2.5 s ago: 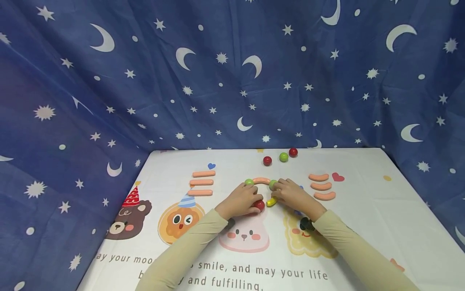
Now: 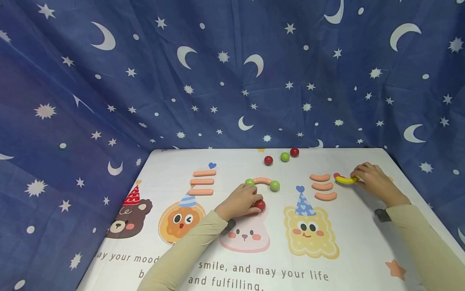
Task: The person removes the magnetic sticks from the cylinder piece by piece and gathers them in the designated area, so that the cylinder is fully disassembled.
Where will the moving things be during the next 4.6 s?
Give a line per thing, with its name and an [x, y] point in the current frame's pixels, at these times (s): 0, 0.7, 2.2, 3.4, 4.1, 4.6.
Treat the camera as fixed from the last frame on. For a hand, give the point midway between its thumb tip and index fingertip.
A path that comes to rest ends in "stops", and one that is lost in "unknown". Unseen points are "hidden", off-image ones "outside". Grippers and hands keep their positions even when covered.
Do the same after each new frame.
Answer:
curved pink magnetic stick: hidden hidden [251, 201] [250, 209] stops
curved pink magnetic stick: [262, 180] [262, 180] [262, 180] [253, 184] stops
green magnetic ball: [275, 186] [275, 186] [275, 186] [265, 185] [261, 184] [260, 184]
left hand: [260, 205] [260, 206] [251, 197] [247, 207] stops
right hand: [354, 181] [350, 179] [287, 191] [261, 211] [264, 208] [265, 208]

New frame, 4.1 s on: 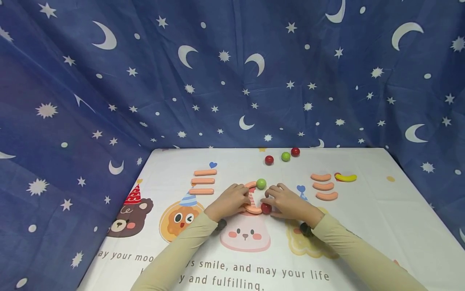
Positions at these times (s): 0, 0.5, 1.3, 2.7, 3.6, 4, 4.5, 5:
red magnetic ball: [266, 209] [267, 209] [277, 206] [261, 168] stops
right hand: [265, 208] [265, 207] [276, 205] [267, 172] [257, 211] [259, 210] stops

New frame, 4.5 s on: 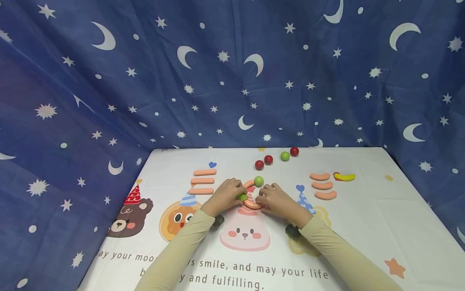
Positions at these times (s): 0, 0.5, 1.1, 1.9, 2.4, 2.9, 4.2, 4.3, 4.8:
curved pink magnetic stick: [252, 205] [252, 204] [254, 205] [272, 200] [296, 189] [331, 181] [345, 186] stops
right hand: [258, 206] [259, 206] [261, 206] [279, 200] [304, 191] [340, 184] [354, 187] stops

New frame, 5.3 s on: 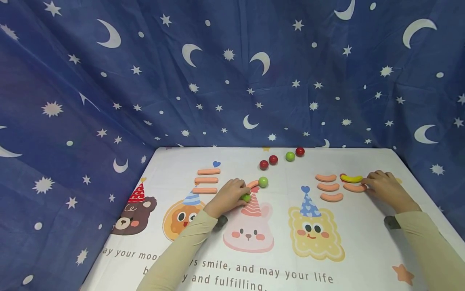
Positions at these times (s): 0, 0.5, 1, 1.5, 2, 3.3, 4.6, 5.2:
curved pink magnetic stick: [253, 184] [252, 185] [253, 184] [252, 185] [248, 187] [251, 202] [253, 207] [252, 206]
green magnetic ball: [246, 197] [246, 197] [245, 197] [246, 197] [248, 199] [262, 204] [263, 201] [262, 196]
left hand: [248, 200] [248, 200] [246, 197] [248, 187] [247, 191] [248, 202] [247, 207] [247, 207]
right hand: [363, 189] [359, 185] [303, 184] [257, 197] [248, 201] [261, 205] [262, 202] [261, 197]

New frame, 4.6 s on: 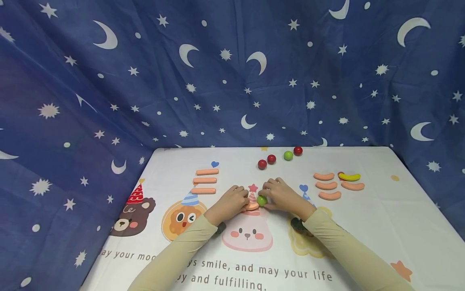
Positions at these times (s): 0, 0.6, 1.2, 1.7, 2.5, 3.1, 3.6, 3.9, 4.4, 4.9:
curved pink magnetic stick: [251, 206] [251, 205] [251, 205] [251, 206] [251, 206] [247, 204] [250, 203] [253, 203] [257, 203] [263, 202]
green magnetic ball: [262, 200] [260, 195] [260, 196] [263, 191] [251, 165] [245, 149] stops
left hand: [246, 206] [246, 206] [246, 205] [246, 206] [245, 207] [239, 198] stops
right hand: [260, 201] [259, 197] [260, 197] [263, 192] [259, 180] [253, 206] [255, 205] [258, 204] [260, 205] [270, 204]

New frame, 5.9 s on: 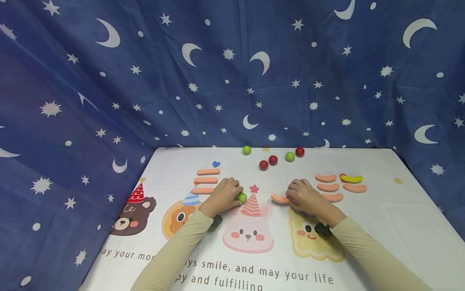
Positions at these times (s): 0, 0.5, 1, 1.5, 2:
curved pink magnetic stick: [280, 200] [328, 190] [353, 195] [357, 200] [356, 200]
green magnetic ball: [242, 197] [242, 197] [242, 197] [242, 196] [243, 187]
left hand: [241, 199] [241, 199] [241, 199] [241, 198] [243, 188]
right hand: [288, 199] [335, 193] [362, 197] [364, 201] [360, 198]

